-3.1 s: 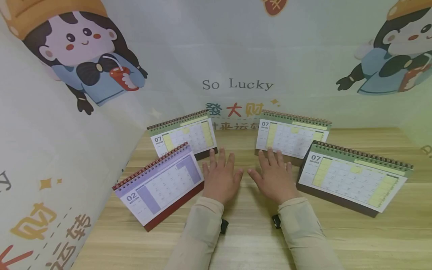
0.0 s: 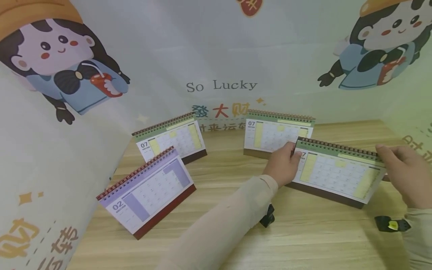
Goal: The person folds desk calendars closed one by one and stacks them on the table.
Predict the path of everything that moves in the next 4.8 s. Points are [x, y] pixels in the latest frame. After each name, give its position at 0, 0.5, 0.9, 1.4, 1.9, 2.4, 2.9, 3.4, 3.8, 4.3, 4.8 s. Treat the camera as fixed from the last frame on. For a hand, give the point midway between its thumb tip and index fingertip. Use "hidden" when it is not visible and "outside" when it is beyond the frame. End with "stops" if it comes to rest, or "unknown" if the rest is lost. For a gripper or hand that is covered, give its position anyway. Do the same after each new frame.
left hand: [289, 151] [289, 150] [289, 149] [290, 150] [290, 151] [291, 155] [291, 159] [291, 162] [292, 166] [295, 170] [296, 172]
right hand: [362, 149] [364, 153] [366, 155] [347, 159] [348, 160] [347, 160] [346, 158] [345, 153] [343, 152] [340, 151] [340, 148]

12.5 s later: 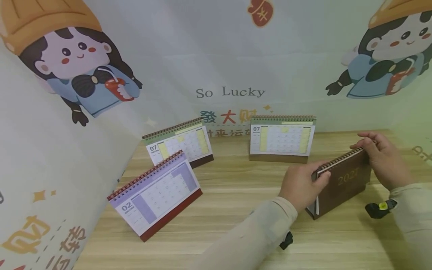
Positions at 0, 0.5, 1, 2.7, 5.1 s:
brown spiral desk calendar: [344, 182] [344, 180] [344, 179] [359, 154] [333, 163]
left hand: [316, 164] [315, 166] [316, 170] [314, 170] [289, 162]
right hand: [342, 136] [341, 143] [338, 150] [362, 126] [344, 145]

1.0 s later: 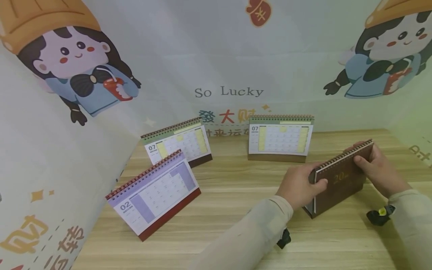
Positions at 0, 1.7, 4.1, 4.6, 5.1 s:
brown spiral desk calendar: [342, 178] [356, 153] [331, 162] [327, 173] [325, 181]
left hand: [314, 169] [312, 169] [287, 162] [284, 168] [280, 173]
right hand: [336, 150] [359, 125] [342, 145] [336, 154] [333, 162]

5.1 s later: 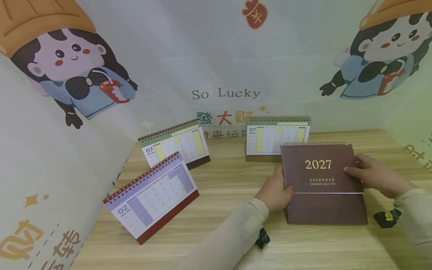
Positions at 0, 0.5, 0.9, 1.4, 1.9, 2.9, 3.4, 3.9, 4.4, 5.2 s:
brown spiral desk calendar: [322, 181] [321, 187] [321, 192] [320, 195] [319, 194] [279, 196] [259, 203] [254, 207] stops
left hand: [278, 174] [276, 180] [279, 188] [278, 192] [276, 192] [241, 189] [221, 197] [216, 201] [214, 202] [232, 185]
right hand: [330, 162] [329, 169] [327, 174] [327, 177] [327, 177] [291, 176] [271, 183] [267, 187] [265, 189] [256, 180]

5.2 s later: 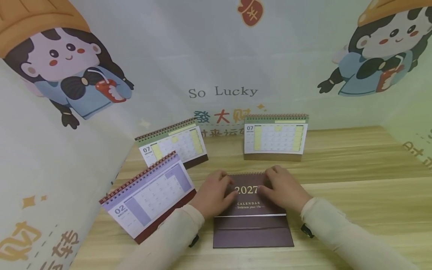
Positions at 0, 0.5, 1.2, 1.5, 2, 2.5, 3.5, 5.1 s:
right hand: [253, 179] [244, 180] [245, 183] [245, 184] [244, 184] [244, 184] [265, 172] [271, 175]

